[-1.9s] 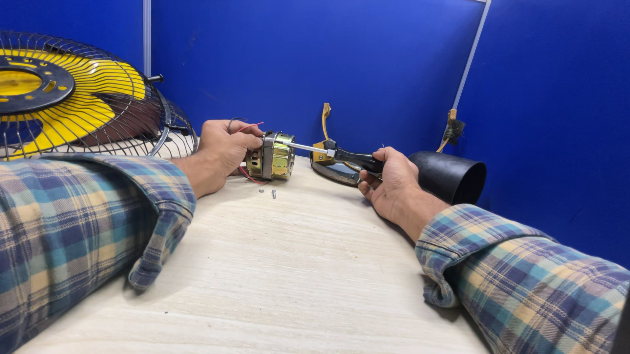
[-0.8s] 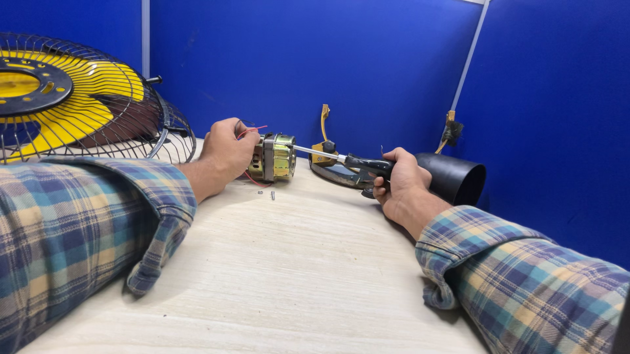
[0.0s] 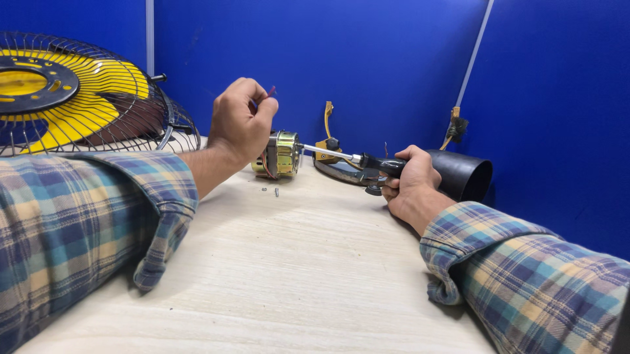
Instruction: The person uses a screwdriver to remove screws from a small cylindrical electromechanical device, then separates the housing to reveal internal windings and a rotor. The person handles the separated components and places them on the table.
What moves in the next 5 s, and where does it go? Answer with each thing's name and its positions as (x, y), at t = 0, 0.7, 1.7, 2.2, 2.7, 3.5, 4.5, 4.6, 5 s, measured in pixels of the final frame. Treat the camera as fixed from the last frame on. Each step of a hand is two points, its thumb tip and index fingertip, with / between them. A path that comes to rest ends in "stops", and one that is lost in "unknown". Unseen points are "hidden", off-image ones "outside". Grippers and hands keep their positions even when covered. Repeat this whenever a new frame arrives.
black-handled screwdriver: (362, 160) (348, 180) (356, 173) (316, 195) stops
small silver screw: (277, 192) (277, 192) (276, 199) (262, 199) (252, 196) (273, 169) stops
small silver screw: hidden (286, 189) (269, 190) (261, 191) stops
left hand: (269, 101)/(263, 111) (303, 72)/(307, 74) (277, 193)/(278, 197) (251, 178)/(250, 172) (246, 172)/(246, 170) (265, 164)/(268, 163) (272, 164)/(273, 168) (268, 167)/(271, 164) (266, 163)/(271, 159)
right hand: (399, 154)/(401, 162) (382, 160)/(388, 164) (389, 160)/(393, 167) (344, 164)/(348, 168) (268, 200)/(260, 198) (273, 173)/(278, 165) (276, 168)/(288, 157) stops

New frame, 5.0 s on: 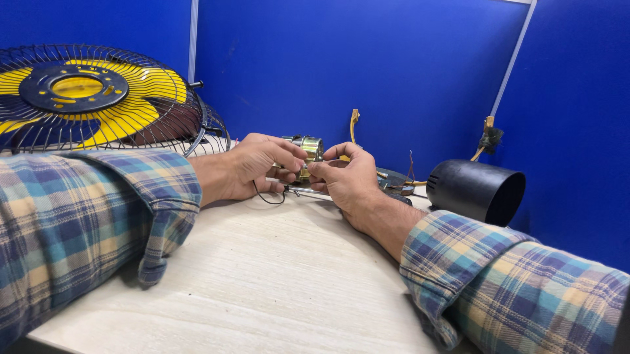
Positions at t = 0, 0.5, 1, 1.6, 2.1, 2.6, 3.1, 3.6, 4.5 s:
black plastic motor housing: (475, 193) (475, 193) (475, 193) (475, 193) (475, 193) (475, 193) (488, 192) (495, 193) (495, 193)
small silver screw: (305, 166) (307, 167) (312, 183) hidden hidden hidden hidden hidden hidden
small silver screw: (296, 193) (296, 193) (296, 193) (296, 193) (296, 193) (324, 179) (320, 175) (316, 171) (319, 170)
left hand: (299, 164)/(304, 159) (301, 170)/(306, 159) (283, 196)/(269, 192) (298, 190)/(294, 187) (291, 185)/(298, 165) (318, 190)/(323, 173) (310, 185)/(312, 178) (311, 163)/(309, 159) (315, 159)/(315, 162)
right hand: (311, 164)/(323, 157) (311, 164)/(323, 157) (319, 185)/(323, 180) (336, 187)/(333, 187) (339, 193)/(329, 187) (334, 180)/(330, 184) (358, 188)/(348, 183) (314, 174)/(318, 172) (323, 173)/(323, 172)

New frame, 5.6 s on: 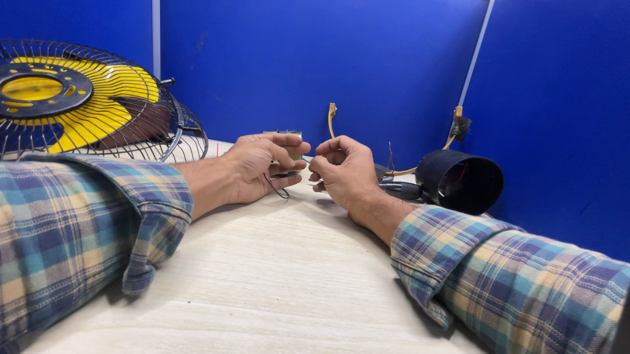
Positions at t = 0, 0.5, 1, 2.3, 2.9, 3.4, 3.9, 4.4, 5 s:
small silver screw: (306, 160) (313, 175) (308, 180) (307, 168) stops
left hand: (294, 159)/(300, 143) (301, 196)/(301, 190) (277, 190)/(289, 192) (298, 168)/(300, 157) (299, 168)/(302, 157) (300, 166)/(301, 158) (295, 173)/(301, 154) (301, 169)/(301, 157) (304, 169)/(306, 162)
right hand: (315, 160)/(317, 154) (318, 171)/(320, 170) (313, 175)/(314, 176) (315, 163)/(320, 161) (311, 171)/(312, 166) (310, 168)/(309, 171) (311, 166)/(309, 175) stops

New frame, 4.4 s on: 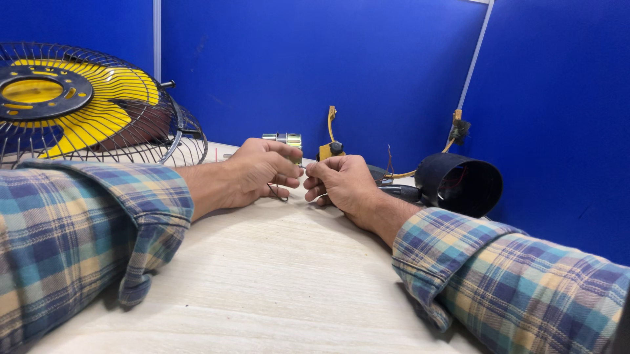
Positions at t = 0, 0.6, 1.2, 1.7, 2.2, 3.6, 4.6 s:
motor body with copper windings and wires: (288, 147) (288, 147) (288, 147) (288, 147) (288, 147) (285, 156) (294, 161)
brass-colored motor end cover: (270, 138) (270, 138) (270, 138) (270, 138) (270, 138) (265, 157) (293, 174)
small silver screw: (303, 167) (307, 168) (317, 190) (331, 174) (346, 187) (334, 192) hidden
left hand: (300, 171)/(301, 159) (304, 171)/(305, 163) (296, 171)/(300, 168) (296, 173)/(300, 171) (298, 173)/(301, 173) (277, 166)/(272, 135) (277, 140)/(275, 159)
right hand: (311, 166)/(307, 176) (312, 166)/(308, 176) (322, 191)/(324, 193) (336, 177)/(336, 174) (355, 185)/(349, 184) (323, 171)/(328, 153) (326, 152)/(317, 164)

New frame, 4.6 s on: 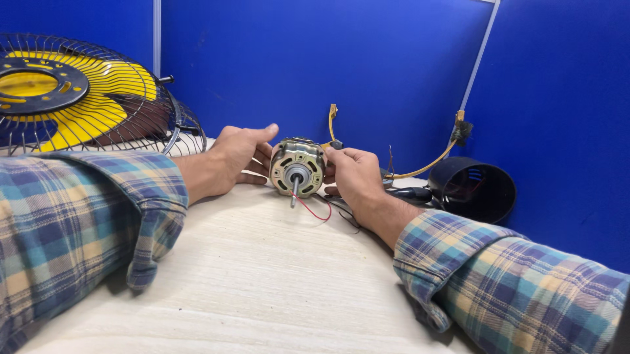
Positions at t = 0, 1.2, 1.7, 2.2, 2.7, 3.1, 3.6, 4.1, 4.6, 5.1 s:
motor body with copper windings and wires: (298, 159) (293, 161) (294, 157) (296, 154) (283, 157) stops
brass-colored motor end cover: (296, 172) (291, 176) (288, 180) (288, 184) (305, 151) (307, 147) (304, 163) (302, 175) (302, 172) (277, 169)
silver rotor with shaft: (295, 184) (291, 185) (283, 191) (276, 192) (325, 151) (324, 150) (317, 163) (315, 169) (327, 165) (359, 158)
left hand: (281, 137)/(278, 156) (273, 143)/(273, 161) (275, 140)/(277, 140) (288, 142)/(271, 154) (284, 137)/(280, 152) (295, 157)/(298, 162) (300, 185)/(314, 154) (303, 206)/(313, 152) (303, 205)/(309, 144) (282, 196)/(289, 154)
right hand: (330, 151)/(321, 163) (325, 149)/(319, 172) (325, 137)/(326, 168) (306, 157)/(309, 166) (295, 166)/(322, 129) (291, 165)/(324, 113) (313, 165)/(316, 145) (312, 178)/(315, 157) (321, 161)/(327, 151) (357, 144)/(358, 142)

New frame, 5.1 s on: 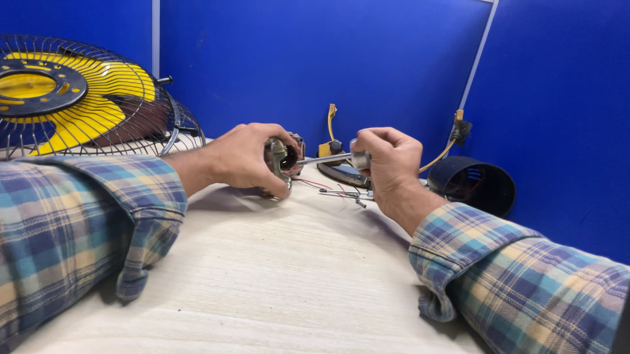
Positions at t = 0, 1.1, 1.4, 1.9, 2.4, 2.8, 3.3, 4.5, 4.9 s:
brass-colored motor end cover: (277, 167) (230, 158) (216, 156) (216, 156) (216, 156) (216, 156) (216, 156) (240, 173) (243, 166)
silver rotor with shaft: (359, 156) (322, 165) (325, 176) (332, 172) (330, 171) (322, 177) (325, 165) (335, 163) (318, 179)
left hand: (282, 194)/(288, 153) (306, 159)/(303, 162) (305, 142)/(303, 141) (319, 132)/(323, 131) (328, 193)/(339, 152) (323, 204)/(339, 166) (323, 180)/(325, 158) (256, 160)/(257, 133) (262, 180)/(249, 132)
right hand: (357, 142)/(357, 140) (335, 152)/(324, 162) (336, 176)/(327, 161) (347, 171)/(326, 156) (343, 174)/(317, 159) (331, 166)/(308, 156) (335, 157)/(314, 155) (344, 154)/(327, 161) (318, 163)/(306, 168)

